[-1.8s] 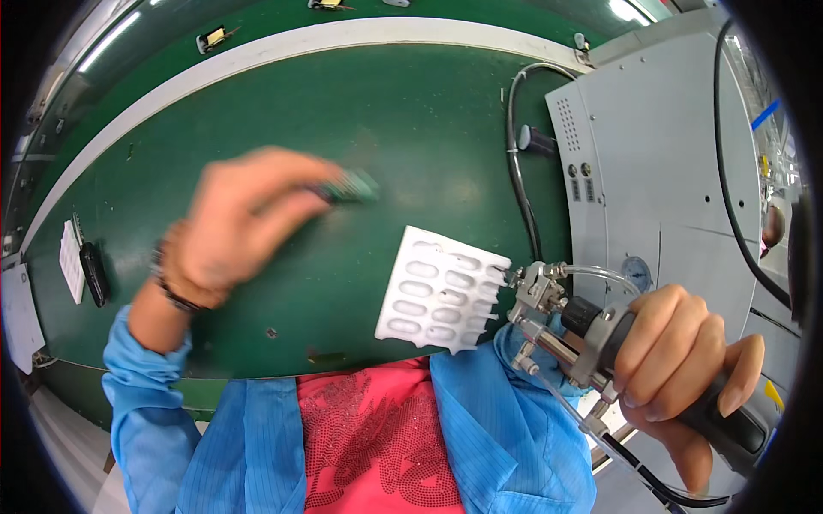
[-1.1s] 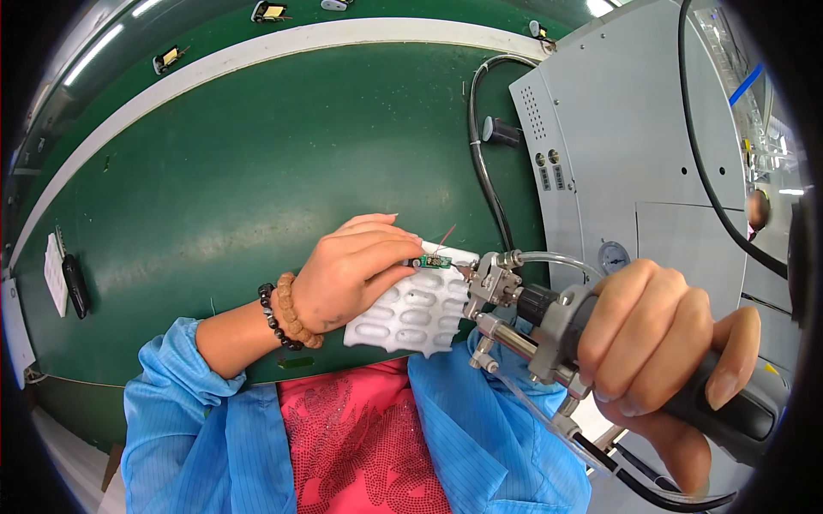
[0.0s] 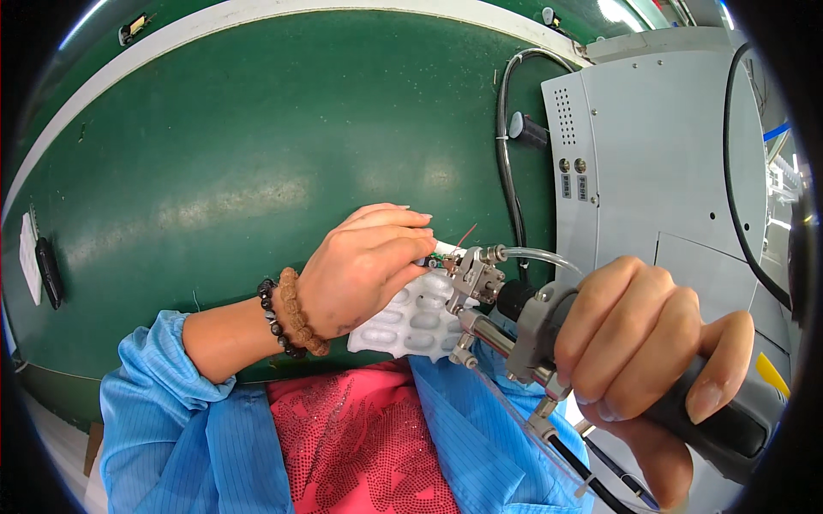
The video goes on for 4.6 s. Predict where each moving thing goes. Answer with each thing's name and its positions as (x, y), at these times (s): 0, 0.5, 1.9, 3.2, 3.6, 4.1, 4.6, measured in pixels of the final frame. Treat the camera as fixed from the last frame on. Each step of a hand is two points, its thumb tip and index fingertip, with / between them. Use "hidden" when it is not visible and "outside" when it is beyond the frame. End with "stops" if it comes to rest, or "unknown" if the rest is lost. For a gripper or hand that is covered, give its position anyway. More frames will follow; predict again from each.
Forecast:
electric screwdriver with screw feeder: (594, 344) (590, 328) (651, 393) (633, 383) (601, 338) (596, 336) (610, 324)
right hand: (656, 487)/(724, 441) (674, 503)/(743, 383) (690, 499)/(741, 430) outside/(725, 439) outside/(715, 405) (667, 503)/(742, 407) (675, 502)/(739, 367)

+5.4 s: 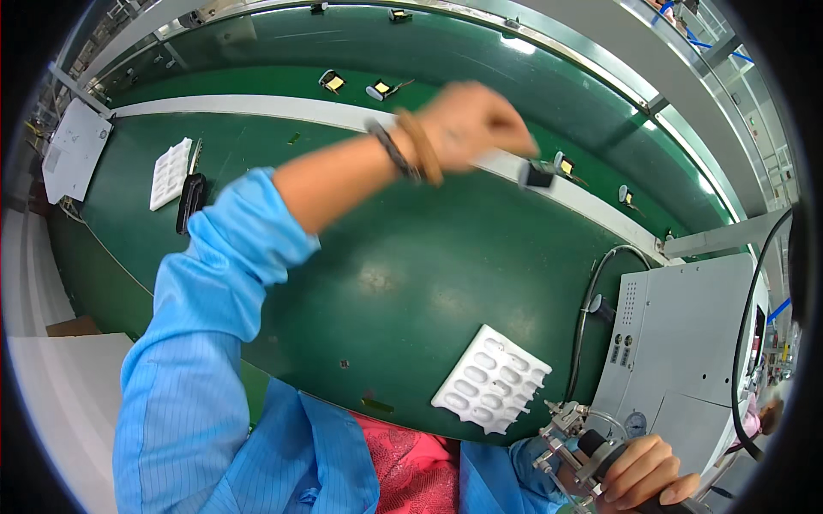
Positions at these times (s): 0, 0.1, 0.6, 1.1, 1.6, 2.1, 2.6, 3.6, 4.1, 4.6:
electric screwdriver with screw feeder: (620, 465) (622, 462) (620, 448) (621, 465) (609, 432) (593, 403) (588, 384) (617, 443) (616, 446) (620, 464)
small circuit board module: (536, 176) (384, 57) stops
small circuit board module: (332, 81) (330, 76) (326, 61) (523, 337) (522, 361) (518, 354) (517, 348) (402, 40) stops
small circuit board module: (381, 90) (381, 90) (381, 90) (381, 90) (381, 90) (381, 90) (381, 90) (313, 80) (335, 68) (531, 316)
left hand: (527, 147)/(516, 142) (432, 44)/(420, 39) (320, 70)/(320, 55) (491, 336)/(512, 326) (496, 363)/(517, 347) (498, 361)/(519, 344) (498, 360)/(516, 342) (318, 94)/(311, 78) (330, 85)/(326, 76) (488, 312)/(511, 297)
right hand: outside/(671, 499) outside/(670, 495) outside/(670, 480) outside/(668, 498) outside/(663, 460) (610, 513)/(652, 422) (599, 496)/(639, 398) outside/(665, 479) outside/(664, 467) outside/(665, 489)

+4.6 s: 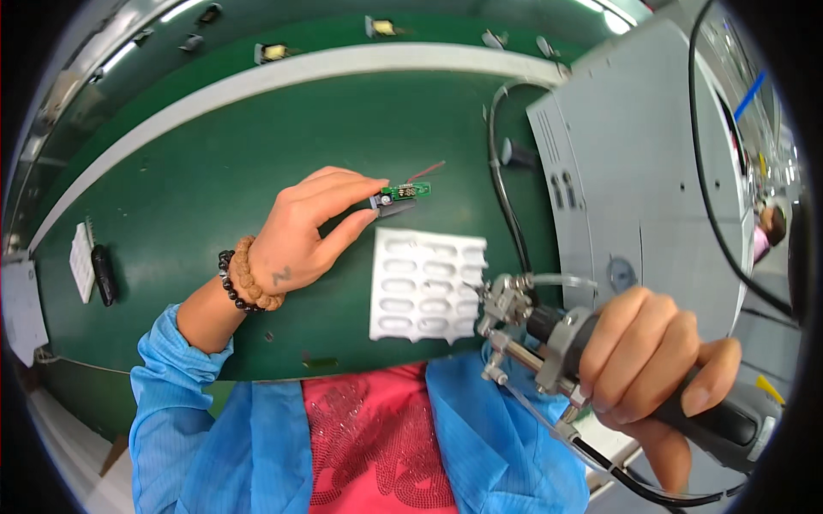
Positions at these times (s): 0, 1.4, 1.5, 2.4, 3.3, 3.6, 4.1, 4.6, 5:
electric screwdriver with screw feeder: (604, 360) (588, 340) (588, 317) (589, 298) (596, 289) (587, 299) (593, 367) (563, 313) (522, 278)
small circuit board module: (401, 195) (375, 193) (353, 210) (356, 246) (396, 274) (394, 276) (437, 244) stops
left hand: (367, 215)/(383, 186) (405, 245)/(426, 202) (408, 252)/(426, 215) (402, 267)/(422, 186) (403, 290)/(427, 239) (397, 288)/(423, 242) (420, 258)/(430, 237) stops
right hand: (648, 493)/(692, 394) (570, 391)/(632, 318) (524, 316)/(576, 248) (494, 240)/(544, 198) (484, 292)/(521, 217) (490, 312)/(523, 206) outside/(693, 428) (647, 505)/(689, 353) (625, 483)/(636, 278)

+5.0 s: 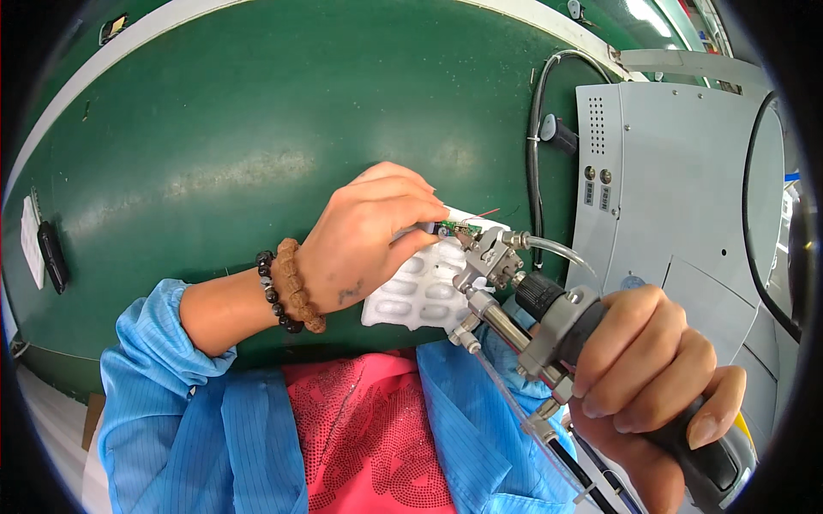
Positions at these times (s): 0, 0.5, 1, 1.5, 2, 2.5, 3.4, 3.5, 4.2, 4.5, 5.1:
electric screwdriver with screw feeder: (598, 341) (588, 331) (647, 410) (632, 413) (633, 400) (635, 391) (634, 344) (629, 339) (621, 314) (650, 368) (645, 408)
small circuit board module: (455, 229) (451, 230) (463, 229) outside stops
small circuit board module: (113, 27) (113, 27) (113, 27) (113, 27) (79, 55) (280, 68) (458, 225) (456, 225) (455, 223) (463, 219) hidden
right hand: outside/(721, 447) outside/(703, 421) outside/(706, 496) outside/(699, 477) outside/(705, 460) outside/(701, 471) (649, 512)/(729, 406) (647, 509)/(726, 402) (648, 497)/(715, 378) (672, 511)/(727, 439) outside/(708, 467)

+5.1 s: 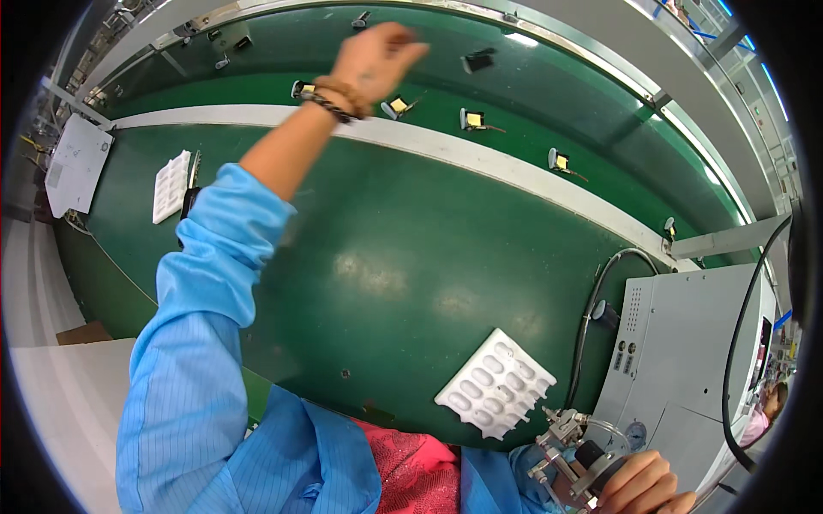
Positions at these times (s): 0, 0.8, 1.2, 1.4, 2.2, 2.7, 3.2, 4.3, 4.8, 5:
electric screwdriver with screw feeder: (615, 475) (613, 474) (613, 479) (614, 451) (593, 402) (623, 474) (610, 478) (606, 491) (605, 426) (600, 414)
small circuit board module: (305, 90) (385, 103) (525, 362) (523, 363) (519, 362) (526, 361) (463, 81) stops
small circuit board module: (396, 107) (396, 107) (396, 107) (396, 107) (396, 107) (396, 107) (396, 107) (526, 359) (516, 363) (515, 365)
left hand: (419, 54)/(409, 42) (369, 116)/(378, 97) (507, 368)/(529, 350) (502, 368)/(522, 350) (501, 369)/(518, 353) (503, 367)/(517, 353) (430, 85)/(422, 63) (510, 363)/(529, 352) (505, 370)/(523, 349) (505, 369)/(522, 350)
right hand: outside outside/(660, 512) outside outside/(666, 486) (599, 510)/(643, 424) outside outside outside outside/(659, 454) outside/(656, 437)

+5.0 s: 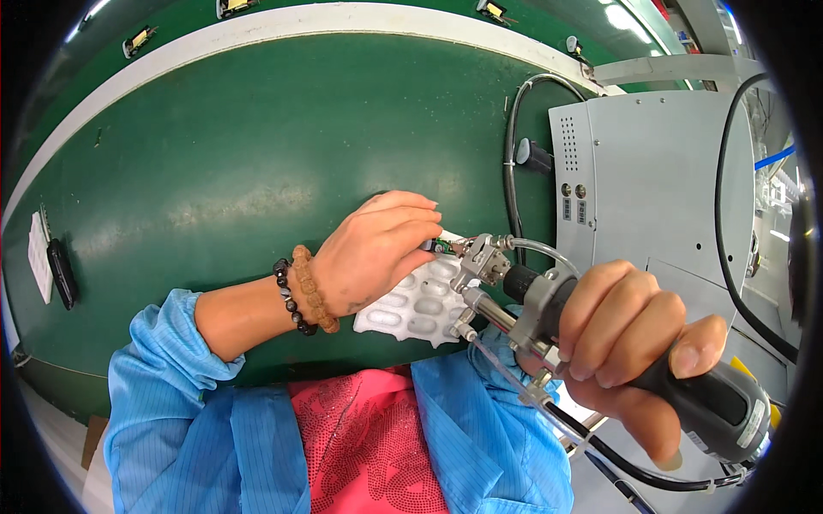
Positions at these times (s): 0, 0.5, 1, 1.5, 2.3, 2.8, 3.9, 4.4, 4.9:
electric screwdriver with screw feeder: (585, 324) (573, 319) (638, 391) (622, 395) (627, 387) (614, 360) (568, 332) (633, 395) (616, 383)
small circuit board module: (441, 245) (446, 245) (454, 242) outside stops
small circuit board module: (138, 41) (138, 41) (138, 41) (247, 89) (416, 193) (452, 249) (444, 247) (447, 232) outside
left hand: (427, 260)/(439, 230) (427, 258)/(438, 233) (439, 255)/(443, 223) (140, 14)/(133, 1) (365, 198)/(391, 165) (425, 260)/(443, 234) (425, 260)/(439, 234) (424, 243)/(428, 212) (109, 62)/(107, 45)
right hand: (637, 482)/(686, 368) (631, 470)/(670, 356) (689, 493)/(717, 447) (664, 497)/(699, 440) (651, 502)/(694, 441) (646, 492)/(694, 407) (607, 482)/(655, 372) (672, 502)/(706, 460) (663, 491)/(694, 436)

